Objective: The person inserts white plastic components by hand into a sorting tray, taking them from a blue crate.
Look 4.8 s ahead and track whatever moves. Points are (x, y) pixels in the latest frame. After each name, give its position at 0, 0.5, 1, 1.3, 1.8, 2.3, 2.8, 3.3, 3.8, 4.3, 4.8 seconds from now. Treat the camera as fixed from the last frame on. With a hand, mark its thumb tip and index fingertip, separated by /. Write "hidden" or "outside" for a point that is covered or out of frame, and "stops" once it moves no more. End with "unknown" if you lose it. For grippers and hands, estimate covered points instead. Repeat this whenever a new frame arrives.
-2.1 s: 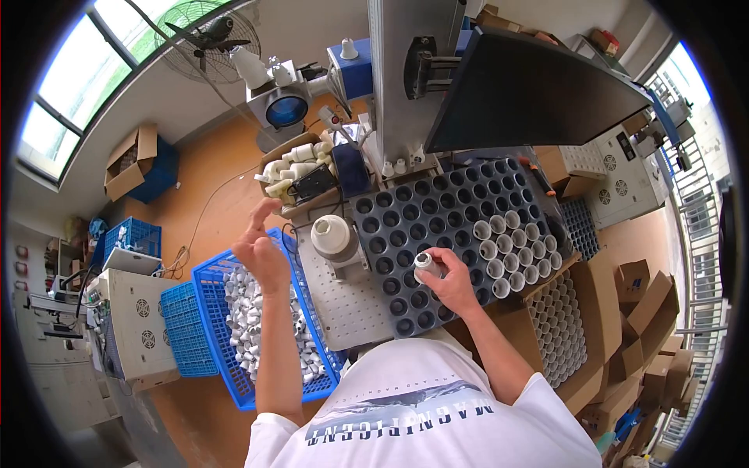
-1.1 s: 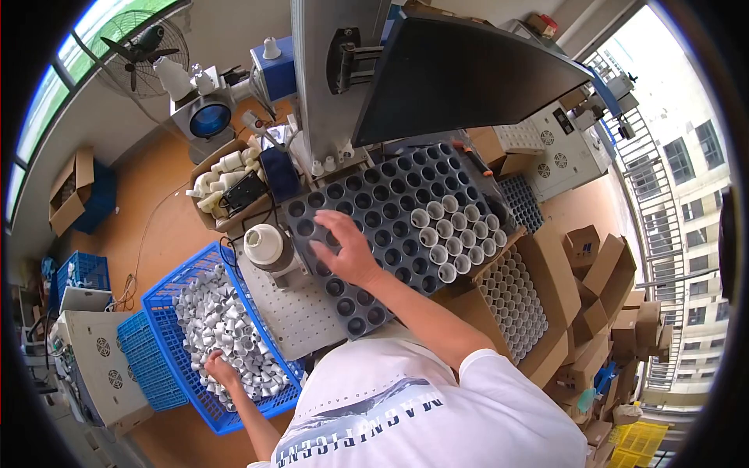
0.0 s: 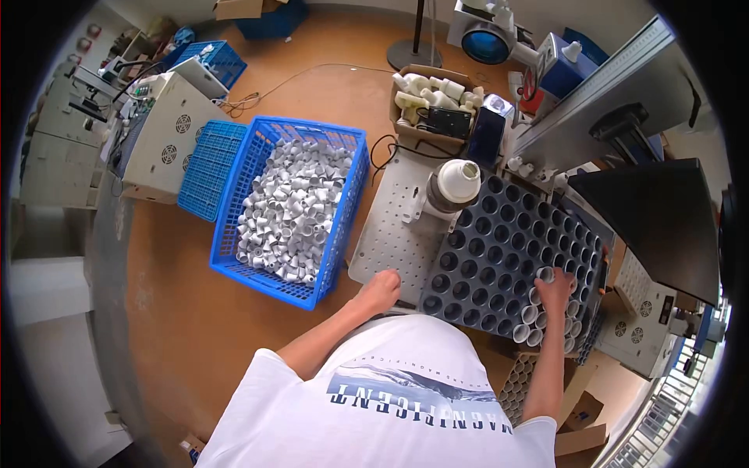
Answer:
white plastic lamp cup: (545, 276) (521, 257) (510, 275) (459, 318) (465, 331) (496, 212) (459, 178) stops
white plastic lamp cup: (566, 283) (566, 283) (566, 283) (566, 283) (566, 283) (566, 283) (566, 283) (507, 274) (485, 296) (479, 294) (473, 295)
left hand: (396, 287)/(395, 287) (383, 269)/(388, 269) (375, 224)/(393, 216) (382, 197)/(400, 188) (410, 156)/(434, 141) (445, 164)/(462, 169) (244, 209)/(245, 199) (364, 244)/(379, 235) (401, 263)/(415, 260) (397, 268)/(409, 265) (396, 267)/(408, 263)
right hand: (539, 282)/(556, 268) (513, 269)/(532, 256) (504, 290)/(521, 274) (469, 332)/(472, 306) (460, 340)/(460, 321) (487, 215)/(502, 193) (452, 188)/(478, 162) (499, 279)/(516, 265) (475, 293)/(484, 285) (466, 294)/(476, 284) (462, 296)/(472, 285)

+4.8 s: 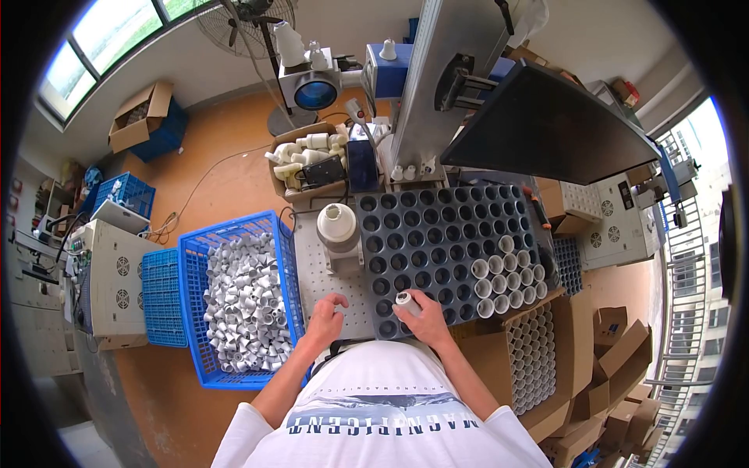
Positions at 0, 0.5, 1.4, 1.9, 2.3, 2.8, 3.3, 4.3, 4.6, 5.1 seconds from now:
white plastic lamp cup: (336, 221) (336, 221) (336, 221) (206, 276) hidden hidden hidden hidden hidden hidden
white plastic lamp cup: (407, 304) (406, 304) (431, 281) (336, 219) stops
white plastic lamp cup: hidden hidden hidden hidden hidden hidden hidden (463, 254) (461, 276) (451, 291)
left hand: (334, 314)/(343, 306) (331, 315)/(341, 306) (320, 217)/(337, 206) (193, 306)/(191, 288) (298, 321)/(306, 306) (339, 318)/(351, 306) (344, 319)/(356, 311) (299, 313)/(310, 301) (278, 272)/(290, 254) (288, 231)/(298, 217)
right hand: (396, 310)/(404, 296) (396, 311)/(403, 297) (419, 283)/(426, 271) (324, 232)/(331, 207) (362, 245)/(378, 211) (539, 284)/(553, 270) (537, 284)/(541, 262) (463, 264)/(472, 247) (455, 283)/(467, 275) (446, 291)/(465, 297)

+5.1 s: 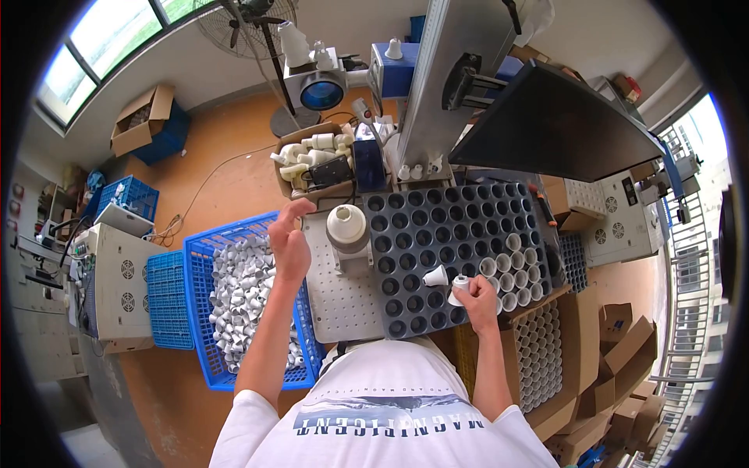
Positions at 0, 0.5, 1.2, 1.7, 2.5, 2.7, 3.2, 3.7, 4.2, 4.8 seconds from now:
white plastic lamp cup: (460, 290) (440, 261) (348, 221) (344, 222) (344, 222) (344, 222) (344, 222) (344, 222) (344, 222) (240, 249)
white plastic lamp cup: (435, 276) (435, 276) (435, 276) (453, 270) (426, 297) (423, 297) (421, 297) (420, 297) (426, 296) (346, 221)
left hand: (298, 233)/(308, 218) (333, 221)/(352, 209) (261, 319)/(263, 303) (311, 308)/(319, 292) (322, 307)/(332, 293) (321, 308)/(332, 293) (321, 305)/(331, 291) (300, 277)/(309, 262) (304, 222)/(318, 204) (229, 259)/(237, 246)
right hand: (456, 290)/(475, 296) (435, 264)/(449, 269) (363, 245)/(375, 237) (444, 275)/(450, 262) (418, 302)/(421, 288) (415, 303)/(418, 289) unknown

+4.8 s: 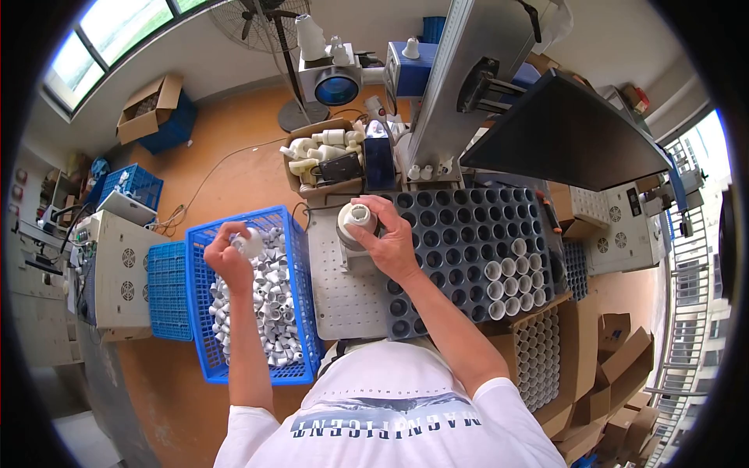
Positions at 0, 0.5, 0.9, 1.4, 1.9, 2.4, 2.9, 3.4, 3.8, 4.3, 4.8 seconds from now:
white plastic lamp cup: (493, 270) (493, 270) (494, 270) (499, 262) (447, 276) (440, 300) (445, 305) (444, 310) (446, 283) (354, 218) (356, 220)
white plastic lamp cup: (508, 267) (508, 267) (508, 267) (508, 267) (508, 267) (508, 267) (508, 267) (508, 267) (508, 267) (508, 267) (433, 254)
left hand: (236, 252)/(245, 239) (279, 313)/(286, 303) (310, 301)/(318, 290) (311, 299)/(319, 287) (308, 302)/(315, 293) (306, 278)/(317, 262) (304, 274)/(316, 258) (303, 235)/(317, 216) (342, 216)/(359, 210) (215, 296)/(219, 281) (301, 314)/(307, 302)
right hand: (354, 230)/(362, 206) (384, 245)/(397, 216) (486, 278)/(504, 254) (491, 271)/(502, 254) (443, 287)/(456, 265) (442, 311)/(446, 293) (438, 313)/(449, 304) (436, 310)/(458, 315) (445, 280)/(455, 294) (349, 227)/(372, 235) (425, 263)/(437, 266)

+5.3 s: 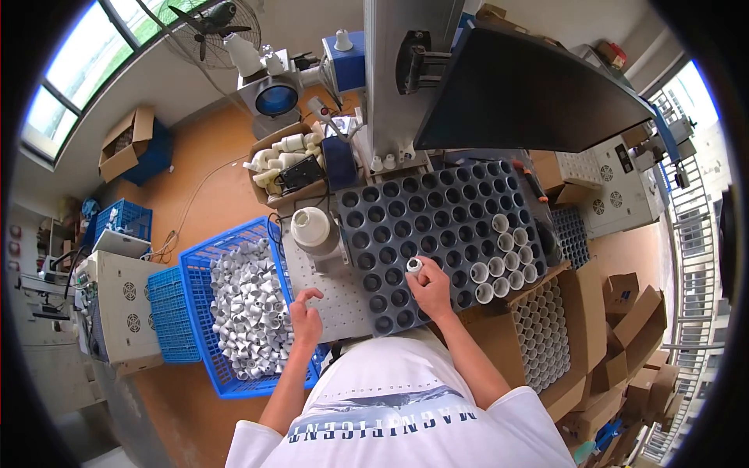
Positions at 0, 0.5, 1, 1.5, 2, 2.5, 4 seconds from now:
white plastic lamp cup: (417, 269) (415, 282) (409, 287) (407, 288) (408, 288) (419, 284) (310, 226)
left hand: (310, 313)/(318, 298) (326, 317)/(335, 303) (323, 320)/(332, 306) (317, 318)/(326, 303) (290, 292)/(299, 276) (269, 238)/(274, 230) (326, 316)/(337, 303)
right hand: (410, 277)/(423, 283) (408, 291)/(420, 295) (402, 294)/(408, 282) (400, 296)/(405, 281) (402, 296)/(407, 284) (413, 290)/(421, 292) (497, 239)/(508, 215)

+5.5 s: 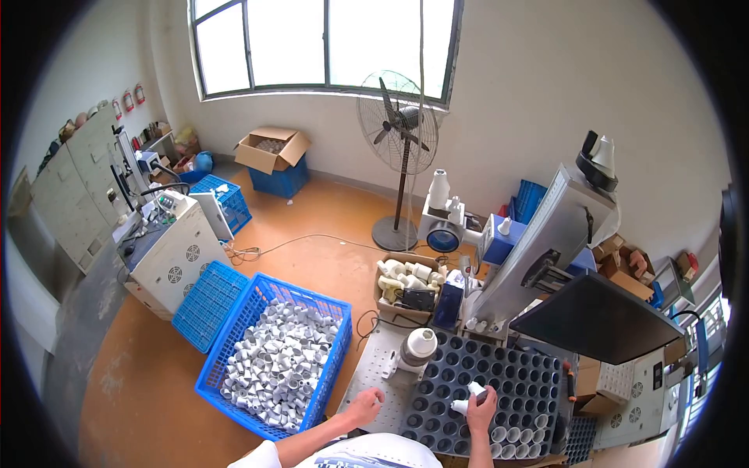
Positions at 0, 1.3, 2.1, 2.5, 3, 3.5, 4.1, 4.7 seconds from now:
white plastic lamp cup: (477, 391) (461, 397) (423, 341) stops
white plastic lamp cup: (460, 406) (460, 406) (460, 406) (467, 406) (443, 408) (446, 410) (447, 417) (450, 420)
left hand: (374, 404)/(381, 401) (414, 328)/(435, 318) (271, 347)/(278, 341) (375, 408)/(381, 404) (381, 415)/(385, 412) (379, 411)/(385, 408) (379, 408)/(386, 406) (374, 361)/(388, 355)
right hand: (474, 397)/(488, 387) (456, 397)/(465, 404) (438, 372)/(451, 363) (459, 408)/(470, 399) (436, 408)/(444, 403) (440, 411)/(448, 404) (441, 417)/(450, 413) (442, 421)/(453, 416)

